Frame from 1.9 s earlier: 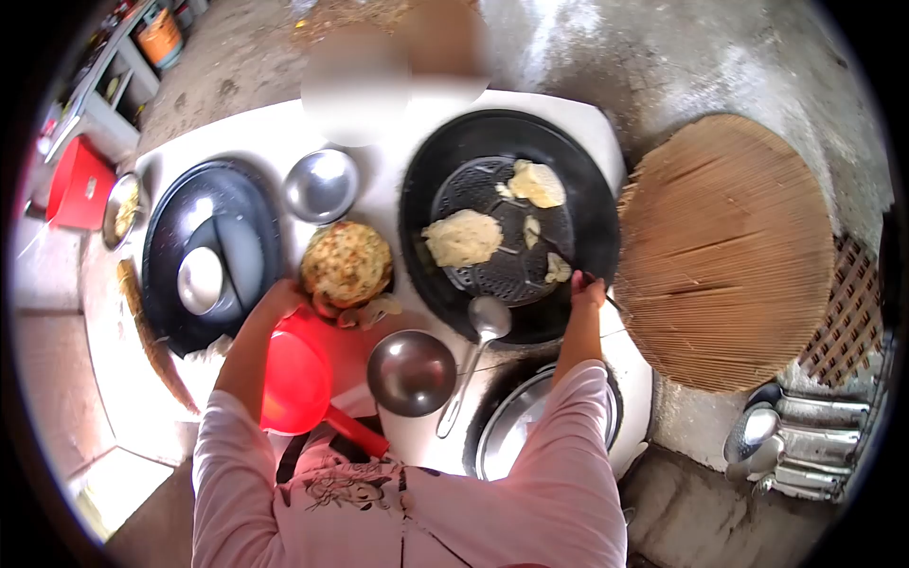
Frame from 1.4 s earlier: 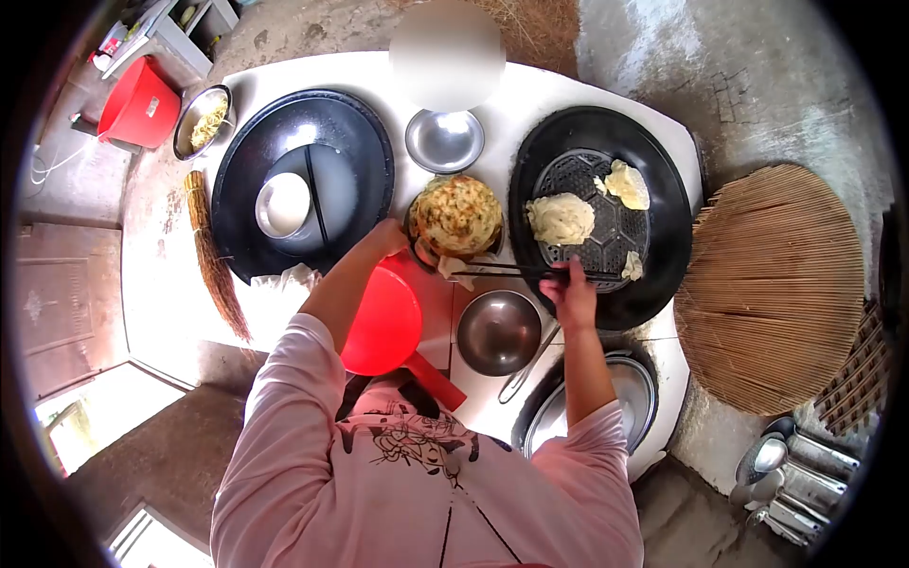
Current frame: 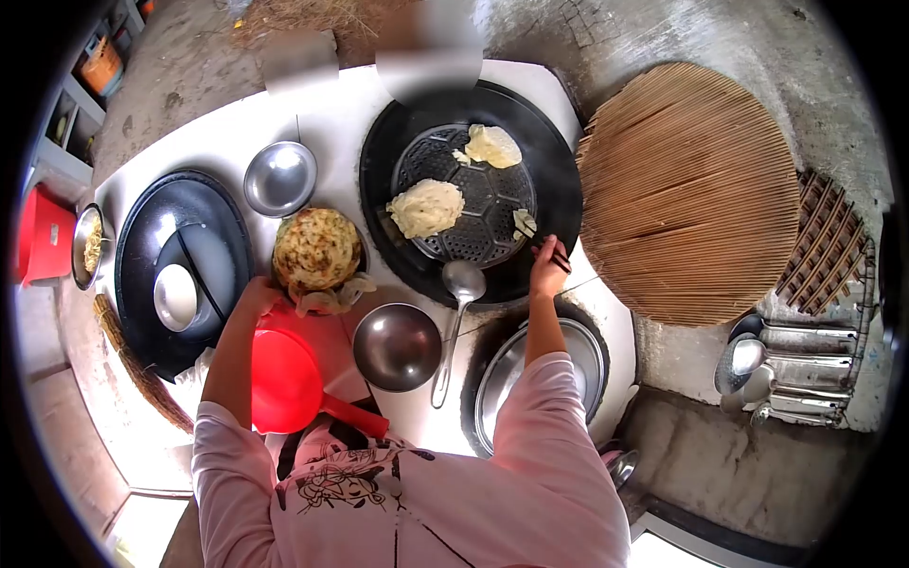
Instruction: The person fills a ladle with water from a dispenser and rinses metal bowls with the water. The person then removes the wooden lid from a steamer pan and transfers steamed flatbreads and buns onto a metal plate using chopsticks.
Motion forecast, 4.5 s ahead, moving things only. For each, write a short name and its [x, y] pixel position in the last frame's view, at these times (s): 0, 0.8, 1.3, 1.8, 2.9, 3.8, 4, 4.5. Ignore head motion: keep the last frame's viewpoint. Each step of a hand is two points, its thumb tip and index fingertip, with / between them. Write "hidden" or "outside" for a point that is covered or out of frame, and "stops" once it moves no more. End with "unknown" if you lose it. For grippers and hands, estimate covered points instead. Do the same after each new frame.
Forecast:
black chopsticks: [545, 247] [478, 256] [381, 248] [555, 249] [512, 255] [421, 291] [369, 303] [433, 309]
steamed cabbage leaf piece: [524, 224] [406, 246] [318, 289] stops
small steamed cabbage leaf scrap: hidden [515, 229] [515, 229] [516, 226] [460, 228] [341, 277] [325, 282] hidden
left hand: [283, 294]/[285, 297] [281, 293]/[281, 295] [286, 289]/[287, 291] [289, 292]/[287, 286] [286, 294]/[286, 290] [285, 294]/[284, 291] [288, 292]/[286, 289] [285, 285]/[281, 278]
right hand: [553, 237]/[545, 242] [518, 245]/[500, 250] [405, 210]/[395, 228] [584, 236]/[569, 236] [550, 259]/[531, 257] [463, 267]/[439, 276] [393, 284]/[381, 289] [467, 295]/[443, 293]

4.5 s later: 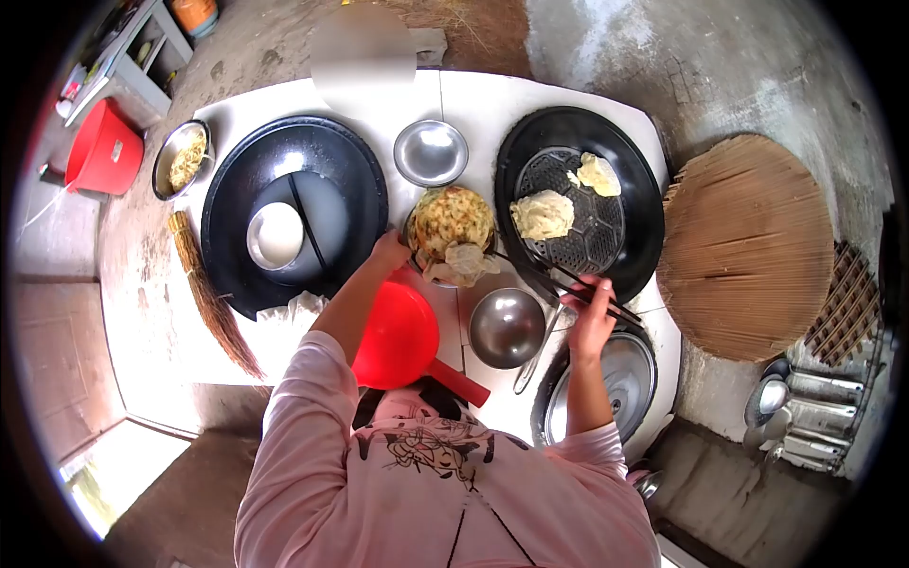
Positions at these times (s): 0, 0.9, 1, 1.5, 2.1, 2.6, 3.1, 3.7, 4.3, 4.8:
black chopsticks: [582, 288] [510, 337] stops
metal plate with stacked flatbreads: [452, 230] [451, 233] [452, 234] [464, 233] [247, 263] [98, 398] [100, 351] [178, 357] stops
large steamed cabbage leaf piece: [446, 274] [445, 272] [448, 273] [463, 276] [261, 336] [111, 434] [105, 385] [160, 377] [164, 368] [164, 368]
steamed cabbage leaf piece: [462, 261] [460, 259] [462, 259] [476, 262] [249, 321] [96, 424] [94, 374] [158, 379] stops
left hand: [407, 251]/[402, 245] [402, 253]/[401, 239] [402, 253]/[401, 241] [417, 252]/[416, 245] [211, 316]/[212, 304] [103, 429]/[101, 423] [98, 378]/[97, 372] [162, 335]/[166, 328] [170, 302]/[173, 309] [137, 189]/[138, 197]
right hand: [610, 281]/[586, 279] [515, 275]/[511, 263] [505, 246]/[505, 241] [514, 249]/[514, 245] [335, 252]/[335, 240] [118, 377]/[120, 369] [120, 342]/[123, 334] [191, 394]/[195, 392] [177, 368]/[181, 369] [219, 143]/[231, 158]

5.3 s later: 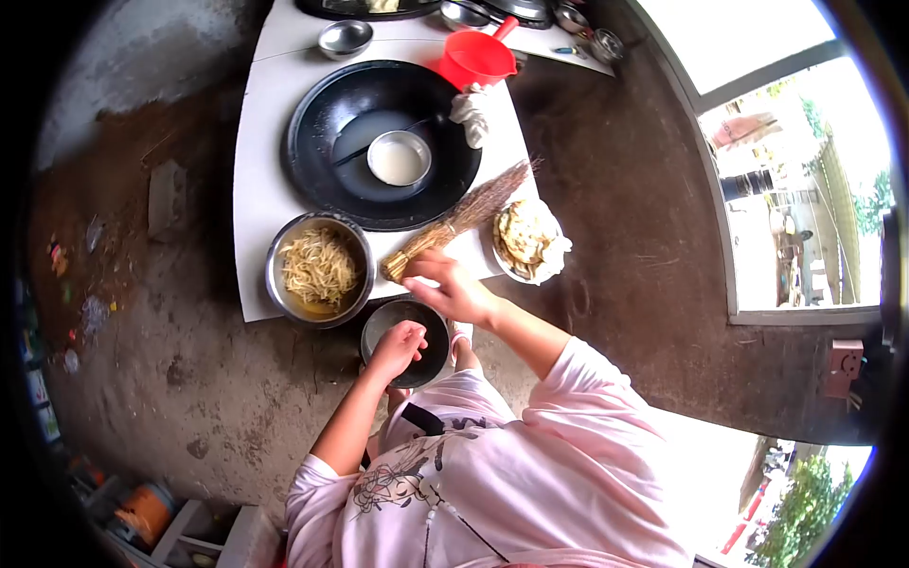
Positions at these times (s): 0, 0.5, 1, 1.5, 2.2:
metal plate with stacked flatbreads: [528, 240] [527, 238] [530, 245] [336, 262] [317, 262]
large steamed cabbage leaf piece: [550, 266] [543, 270] [548, 279] [351, 314] [317, 309]
steamed cabbage leaf piece: [557, 251] [551, 254] [557, 264] [360, 295] [326, 292]
left hand: [423, 329]/[424, 332] [497, 262]/[495, 262] [492, 272]/[489, 268] [287, 280]/[285, 278] [270, 268]/[271, 268]
right hand: [412, 283]/[410, 280] [561, 222]/[556, 220] [568, 232]/[564, 231] [400, 256]/[399, 257] [371, 265]/[371, 264]

